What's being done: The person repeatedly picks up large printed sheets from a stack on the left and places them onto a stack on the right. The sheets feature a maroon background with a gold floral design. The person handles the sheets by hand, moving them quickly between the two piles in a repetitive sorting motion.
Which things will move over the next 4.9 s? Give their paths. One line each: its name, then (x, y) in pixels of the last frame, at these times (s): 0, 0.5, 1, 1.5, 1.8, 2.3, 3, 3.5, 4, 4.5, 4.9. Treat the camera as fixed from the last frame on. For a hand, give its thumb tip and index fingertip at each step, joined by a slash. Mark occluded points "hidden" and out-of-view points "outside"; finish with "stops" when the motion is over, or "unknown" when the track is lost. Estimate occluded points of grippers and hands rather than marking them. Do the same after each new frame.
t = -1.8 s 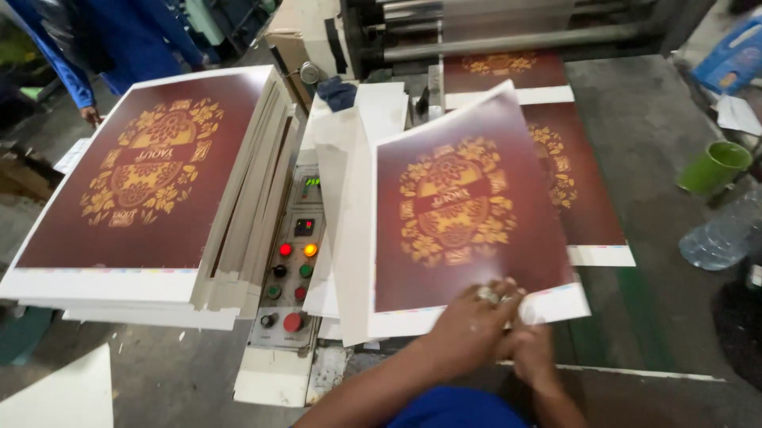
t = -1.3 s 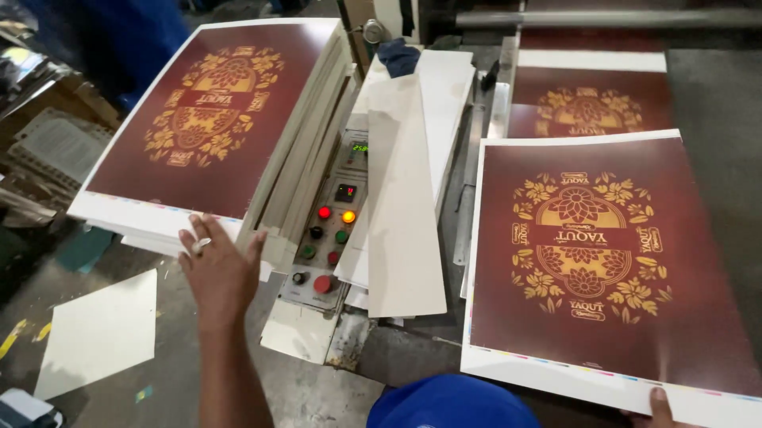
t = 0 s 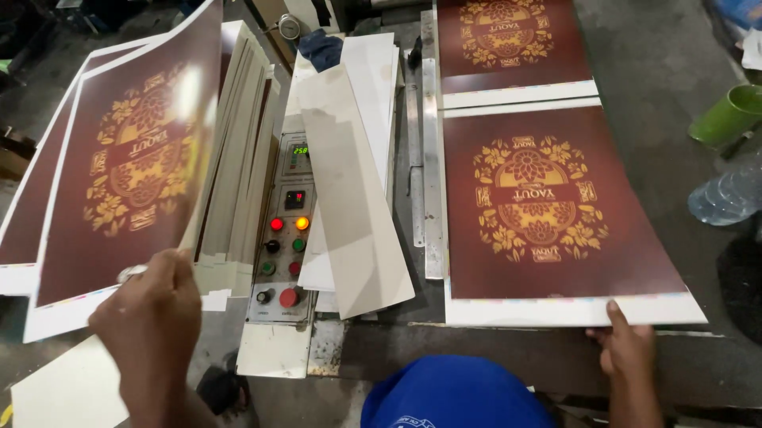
maroon sheet with gold floral print: (544, 196) (466, 60) (466, 60) (466, 60) (466, 60) (466, 60) (466, 60) (466, 60) hidden hidden hidden
maroon sheet with gold floral print: (143, 155) (236, 158) (347, 176) (486, 189) (514, 197) (524, 193) (507, 158) (474, 101) stops
maroon sheet with gold floral print: (33, 202) (33, 202) (33, 202) (33, 202) (33, 202) (33, 202) (33, 202) (104, 147) (114, 162) (370, 124) (529, 173)
maroon sheet with gold floral print: hidden hidden hidden hidden hidden hidden hidden hidden (211, 163) (171, 163) (172, 162)
left hand: (181, 251)/(179, 269) (385, 268)/(378, 274) (421, 275)/(413, 267) (265, 286)/(249, 293) (263, 291)/(258, 294) (268, 290)/(259, 292) (195, 247)/(130, 243) (168, 256)/(157, 277) (190, 231)/(192, 239) (427, 288)/(406, 240) (289, 301)/(248, 266)
right hand: (611, 304)/(617, 298) (517, 289)/(513, 272) (504, 275)/(503, 274) (612, 304)/(618, 287) (632, 330)/(638, 314) (638, 340)/(640, 334) (602, 269)/(606, 262) (571, 267)/(577, 253) (468, 267)/(462, 247) (497, 258)/(497, 246) (613, 305)/(616, 302)

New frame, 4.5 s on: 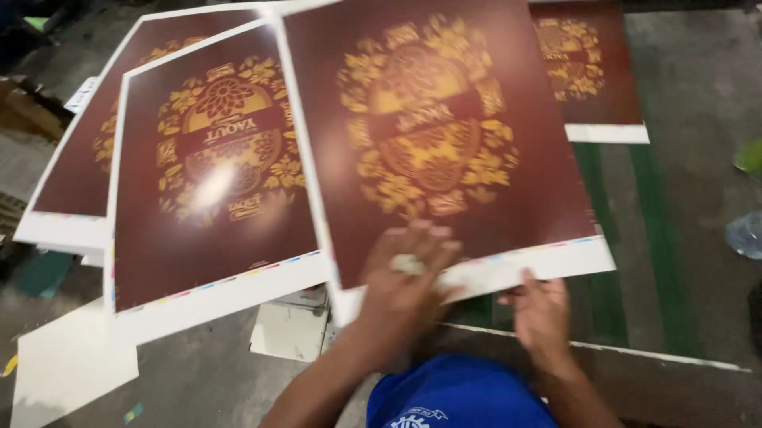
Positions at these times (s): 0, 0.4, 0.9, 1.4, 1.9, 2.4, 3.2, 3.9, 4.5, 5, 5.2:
maroon sheet with gold floral print: (426, 119) (566, 189) (573, 163) (555, 108) (565, 7) (565, 7) (565, 7) hidden hidden hidden hidden
maroon sheet with gold floral print: (224, 134) (224, 133) (202, 139) (171, 151) (337, 125) (543, 162) (562, 137) (584, 13) stops
maroon sheet with gold floral print: hidden hidden hidden (265, 179) (265, 179) (194, 137) (200, 142) (341, 124) (579, 186) (564, 171) (561, 149)
maroon sheet with gold floral print: hidden hidden hidden hidden hidden hidden hidden (184, 153) (216, 140) (218, 150) (218, 150)
left hand: (461, 293)/(448, 241) (314, 286)/(278, 246) (243, 258)/(240, 252) (199, 257)/(198, 239) (447, 281)/(447, 254) (314, 275)/(264, 232) (261, 274)/(251, 249) (447, 277)/(448, 249) (304, 287)/(280, 241) (292, 291)/(280, 251) (271, 284)/(271, 251)
right hand: (524, 270)/(524, 258) (633, 334)/(636, 330) (636, 284)/(640, 276) (616, 206)/(609, 206) (457, 279)/(445, 250) (638, 316)/(643, 307) (630, 237)/(622, 234) (457, 271)/(445, 248) (662, 336)/(667, 332) (637, 288)/(642, 278) (634, 256)/(624, 253)

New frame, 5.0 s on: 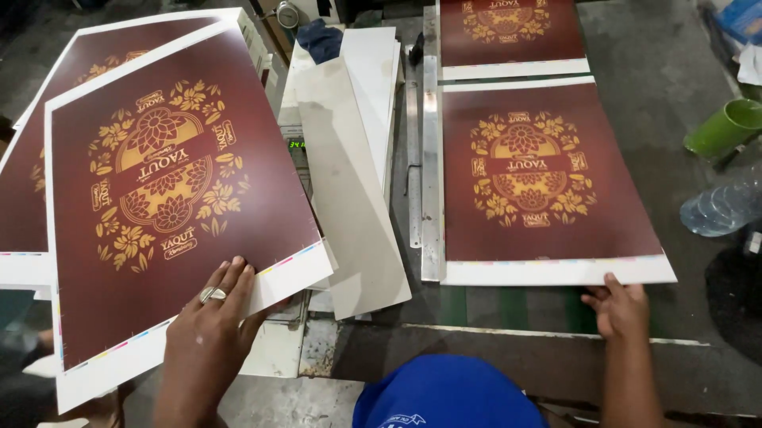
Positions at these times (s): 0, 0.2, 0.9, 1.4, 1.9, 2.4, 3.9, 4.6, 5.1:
maroon sheet with gold floral print: (527, 166) (523, 146) (491, 31) (491, 31) (491, 31) (491, 31) hidden hidden hidden
maroon sheet with gold floral print: (167, 172) (167, 172) (330, 139) (527, 180) (531, 197) (519, 140) (470, 19) (470, 19) hidden
maroon sheet with gold floral print: hidden (307, 225) (307, 225) (176, 161) (176, 160) (168, 167) (546, 212) (480, 19) (480, 19)
maroon sheet with gold floral print: (29, 172) (29, 172) (29, 172) (29, 172) (29, 172) (29, 172) (123, 125) (104, 140) outside
left hand: (261, 308)/(246, 269) (239, 303)/(236, 269) (424, 286)/(420, 254) (278, 324)/(239, 264) (228, 285)/(229, 269) (231, 295)/(228, 271) (174, 268)/(159, 266) (131, 276)/(138, 297) (415, 261)/(405, 258)
right hand: (608, 275)/(612, 264) (603, 244)/(594, 242) (452, 257)/(447, 234) (625, 311)/(632, 293) (628, 320)/(635, 306) (615, 251)/(610, 249) (653, 344)/(660, 337) (593, 244)/(587, 245) (409, 298)/(404, 282)

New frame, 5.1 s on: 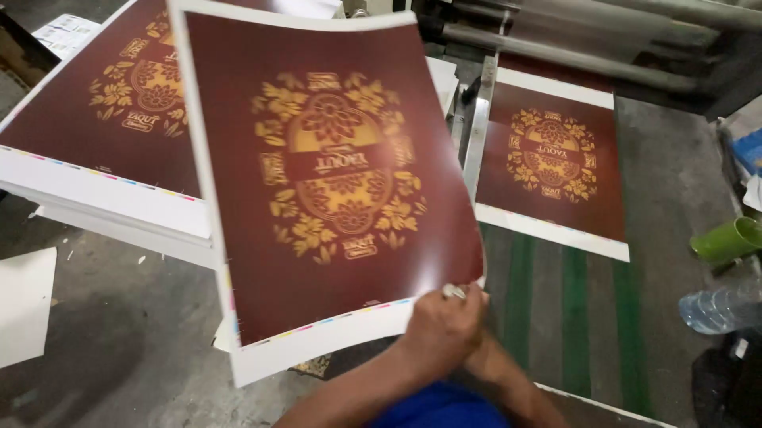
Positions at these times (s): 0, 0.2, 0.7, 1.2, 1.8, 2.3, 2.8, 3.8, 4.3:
maroon sheet with gold floral print: (337, 164) (384, 160) (581, 243) (635, 263) (740, 201) (740, 201) (740, 201) (740, 201) hidden
maroon sheet with gold floral print: (152, 69) (152, 69) (152, 69) (206, 90) (227, 118) (425, 182) (593, 241) (737, 204) (737, 204)
maroon sheet with gold floral print: hidden hidden hidden hidden (210, 80) (210, 80) (210, 80) (194, 100) (409, 195)
left hand: (485, 307)/(475, 301) (502, 340)/(493, 307) (251, 231)/(190, 207) (211, 240)/(185, 246) (245, 260)/(240, 266) (525, 333)/(513, 318) (258, 224)/(224, 201) (181, 223)/(163, 246) (502, 316)/(490, 325)
right hand: (442, 337)/(437, 319) (489, 326)/(467, 317) (610, 388)/(615, 380) (624, 387)/(631, 381) (561, 327)/(565, 316) (448, 339)/(452, 321) (592, 372)/(596, 365) (587, 326)/(593, 320) (445, 348)/(443, 321)

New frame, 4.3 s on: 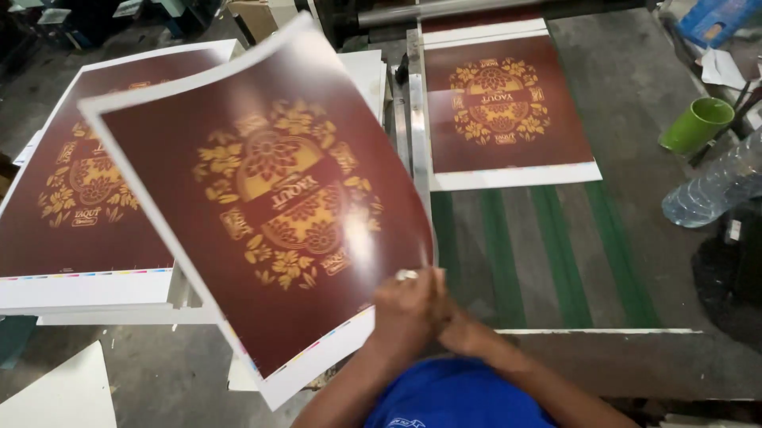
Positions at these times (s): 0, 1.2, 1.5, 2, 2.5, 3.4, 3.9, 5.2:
maroon sheet with gold floral print: (292, 196) (512, 168) (498, 133) (498, 133) (498, 133) (498, 133) (498, 133) hidden
maroon sheet with gold floral print: (93, 164) (114, 146) (102, 163) (136, 171) (240, 181) (527, 183) (505, 128) (482, 34)
maroon sheet with gold floral print: hidden hidden hidden (241, 196) (107, 301) (186, 184) (163, 191) (518, 196)
maroon sheet with gold floral print: hidden hidden hidden outside outside outside outside (88, 154)
left hand: (442, 277)/(431, 289) (159, 282)/(140, 288) (117, 279)/(109, 305) (192, 227)/(210, 242) (428, 287)/(421, 266) (227, 297)/(234, 279) (227, 309)/(230, 289) (168, 279)/(129, 275)
right hand: (425, 321)/(417, 297) (593, 269)/(595, 264) (577, 274)/(585, 266) (457, 281)/(451, 260) (426, 290)/(418, 280) (609, 291)/(614, 282) (566, 228)/(561, 226) (614, 311)/(619, 300)

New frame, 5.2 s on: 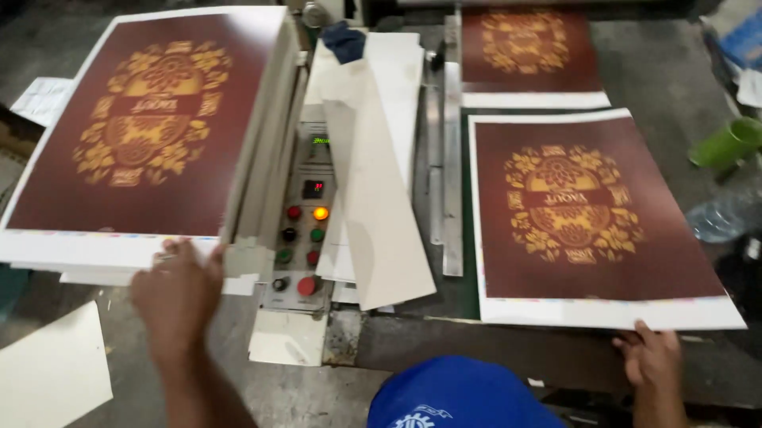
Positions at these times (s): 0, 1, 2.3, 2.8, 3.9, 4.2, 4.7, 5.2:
maroon sheet with gold floral print: (566, 200) (585, 21) (585, 21) (585, 21) hidden hidden hidden hidden
maroon sheet with gold floral print: (152, 107) (239, 133) (639, 195) (674, 41) stops
maroon sheet with gold floral print: hidden (154, 168) (199, 109) (289, 140) (571, 213) (576, 219) (566, 164) (608, 121)
maroon sheet with gold floral print: hidden hidden hidden (148, 142) (148, 142) (219, 103) (199, 111) (392, 160)
left hand: (216, 246)/(176, 237) (277, 235)/(268, 244) (214, 251)/(208, 268) (326, 260)/(326, 255) (250, 233)/(199, 232) (239, 237)/(209, 253) (164, 217)/(141, 237) (449, 242)/(428, 253)
right hand: (638, 323)/(643, 312) (541, 272)/(534, 260) (628, 310)/(634, 304) (590, 277)/(593, 267) (648, 342)/(657, 333) (650, 344)/(656, 333) (617, 276)/(616, 272) (506, 288)/(495, 265)

